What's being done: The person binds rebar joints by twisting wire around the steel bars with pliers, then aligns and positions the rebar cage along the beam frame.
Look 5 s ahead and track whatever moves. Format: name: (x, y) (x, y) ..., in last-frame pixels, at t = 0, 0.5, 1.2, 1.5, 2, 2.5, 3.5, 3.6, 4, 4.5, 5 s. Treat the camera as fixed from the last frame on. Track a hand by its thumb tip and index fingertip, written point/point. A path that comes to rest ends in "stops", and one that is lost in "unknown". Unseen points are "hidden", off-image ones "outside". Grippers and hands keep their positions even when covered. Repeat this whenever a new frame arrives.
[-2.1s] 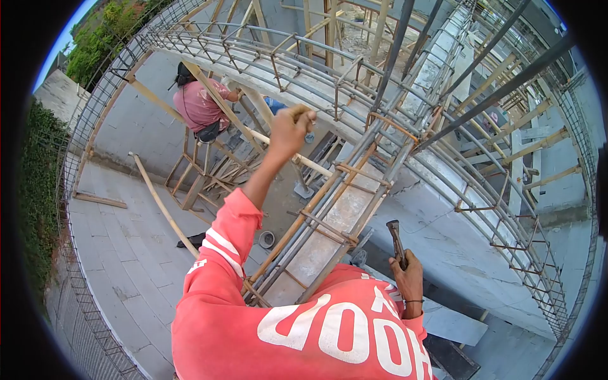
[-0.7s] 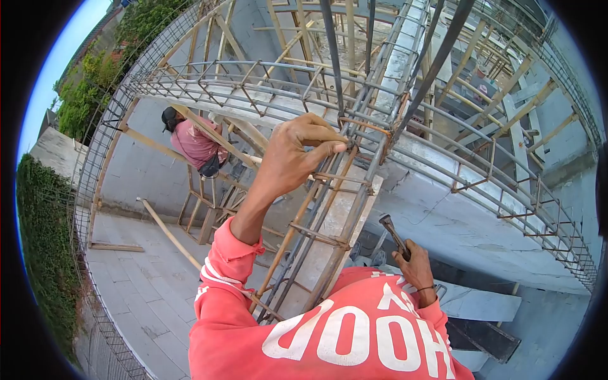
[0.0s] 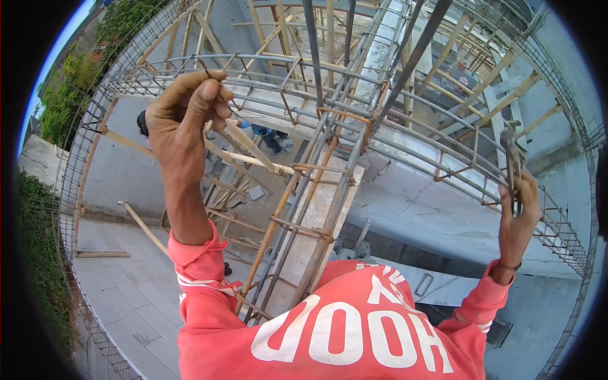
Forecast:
long-handled steel pincer pliers: (513, 171) (499, 156) (506, 170) (506, 170) (506, 170) (506, 170) (506, 170) (506, 170) (506, 170) (544, 192) (399, 209)
short piece of thin tie wire: (219, 89) (271, 89) (371, 166) (361, 172) hidden hidden hidden hidden hidden (297, 125) (287, 115)
short piece of thin tie wire: hidden hidden (376, 167) (370, 177) (406, 188) (416, 217) hidden hidden hidden hidden hidden
left hand: (209, 83)/(221, 74) (254, 87)/(269, 80) (358, 157)/(361, 150) (356, 170)/(360, 157) (331, 163)/(325, 147) (309, 128)/(302, 135) (279, 118)/(279, 116) (277, 119)/(278, 118) (278, 120)/(283, 119) (305, 126)/(280, 119) (289, 119)/(279, 113)
right hand: (505, 185)/(512, 181) (498, 158)/(504, 152) (375, 178)/(377, 166) (376, 181)/(377, 180) (411, 203)/(407, 194) (424, 217)/(417, 216) (434, 221)/(433, 215) (457, 220)/(460, 212) (502, 194)/(515, 176) (517, 215)/(540, 190) (400, 236)/(393, 216)

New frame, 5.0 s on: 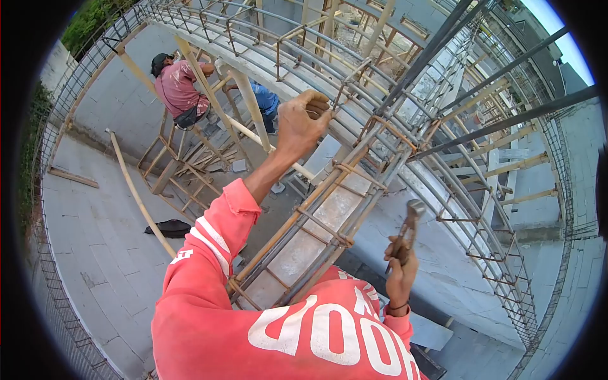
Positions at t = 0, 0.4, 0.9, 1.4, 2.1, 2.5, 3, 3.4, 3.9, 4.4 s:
long-handled steel pincer pliers: (405, 236) (387, 234) (383, 231) (484, 204) (356, 63) (372, 73) (442, 186) (436, 205) (408, 231) (398, 230)
right hand: (394, 260)/(393, 240) (383, 262)/(377, 245) (381, 261)/(376, 242) (473, 248)/(480, 223) (357, 115)/(346, 103) (364, 115)/(357, 106) (422, 204)/(417, 201) (419, 219)/(415, 218) (391, 239)/(390, 242) (379, 242)/(379, 246)

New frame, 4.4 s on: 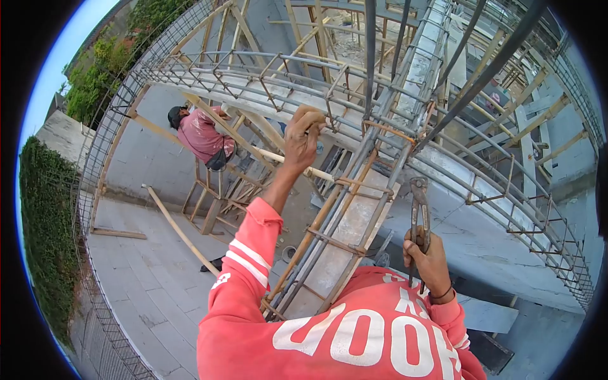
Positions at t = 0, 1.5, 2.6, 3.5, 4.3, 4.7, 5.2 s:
long-handled steel pincer pliers: (420, 226) (412, 235) (410, 237) (409, 238) (459, 209) (437, 239) (371, 133)
left hand: (321, 122)/(322, 120) (324, 123)/(314, 117) (331, 125)/(325, 119) (320, 122)/(329, 125) (330, 123)/(326, 118) (326, 121)/(325, 117) (313, 135)/(369, 143)
right hand: (406, 242)/(408, 245) (400, 250)/(401, 254) (400, 249)/(401, 253) (399, 250)/(400, 254) (450, 242)/(431, 225) (432, 258)/(421, 250) (366, 196)/(327, 187)

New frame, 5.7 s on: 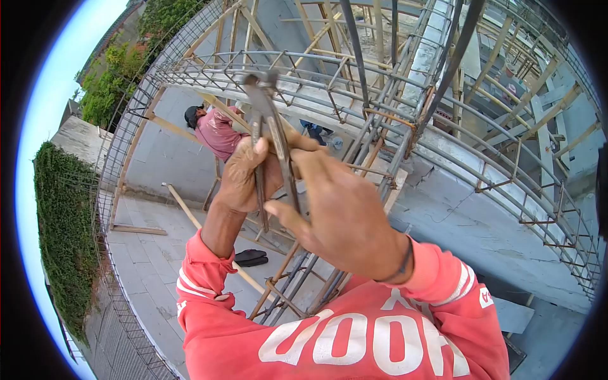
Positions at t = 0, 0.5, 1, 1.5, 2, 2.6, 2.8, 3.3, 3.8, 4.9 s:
long-handled steel pincer pliers: (272, 142) (284, 154) (296, 155) (284, 135) (286, 142) (308, 157) (307, 156) (298, 148) (301, 154) (315, 147)
left hand: (257, 139)/(297, 131) (288, 161)/(301, 130) (302, 164)/(310, 124) (297, 149)/(309, 107) (301, 151)/(308, 108) (315, 155)/(318, 124) (316, 155)/(317, 129) (321, 141)/(306, 131) (330, 146)/(317, 147) (324, 135)/(319, 120)
right hand: (275, 200)/(293, 157) (419, 217)/(416, 220) (406, 226)/(404, 226) (407, 228)/(404, 230) (405, 229)/(403, 229) (403, 230)/(401, 230) (402, 231)/(400, 231) (404, 233)/(402, 233) (398, 236)/(396, 234) (395, 236)/(393, 234)

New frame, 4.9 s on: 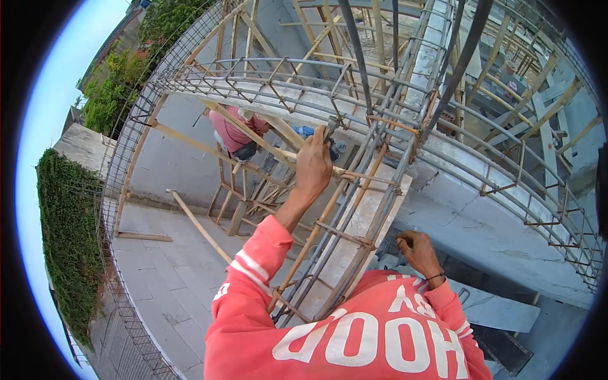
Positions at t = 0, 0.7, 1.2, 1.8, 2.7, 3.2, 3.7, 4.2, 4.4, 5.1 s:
long-handled steel pincer pliers: (319, 154) (299, 155) (307, 153) (311, 166) (300, 149) (305, 151) (315, 158) (322, 162) (328, 160) (323, 167)
left hand: (328, 142)/(322, 127) (318, 142)/(323, 138) (333, 143)/(317, 148) (323, 148)/(335, 140) (318, 139)/(326, 138) (337, 146)/(316, 143) (329, 143)/(320, 140) (343, 152)/(344, 148) (347, 151)/(344, 148) (331, 150)/(343, 154)
right hand: (401, 241)/(399, 239) (401, 243)/(400, 240) (394, 242)/(392, 239) (401, 242)/(400, 240) (401, 247)/(399, 243) (391, 243)/(389, 241) (387, 237)/(386, 234) (403, 235)/(401, 232) (402, 236)/(400, 233) (407, 244)/(405, 242)

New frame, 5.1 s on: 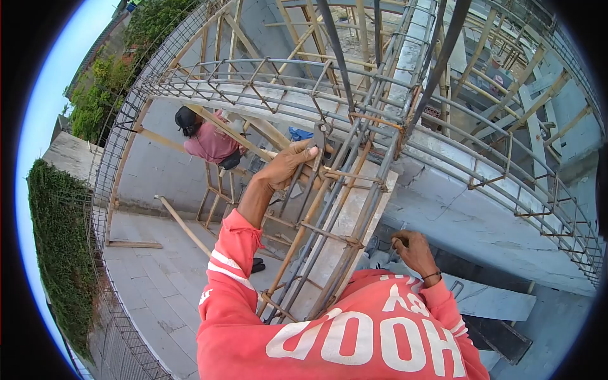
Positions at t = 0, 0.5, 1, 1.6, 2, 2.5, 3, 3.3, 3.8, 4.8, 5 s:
long-handled steel pincer pliers: (307, 166) (291, 165) (293, 167) (291, 193) (293, 191) (277, 166) (283, 160) (286, 160) (288, 163) (290, 157) (294, 157)
left hand: (315, 150)/(327, 153) (304, 142)/(306, 149) (303, 156)/(306, 158) (297, 175)/(308, 180) (303, 193)/(311, 185) (295, 170)/(302, 161) (303, 157)/(307, 154) (307, 157)/(306, 158) (311, 154)/(302, 161) (290, 151)/(287, 143) (298, 155)/(287, 147)

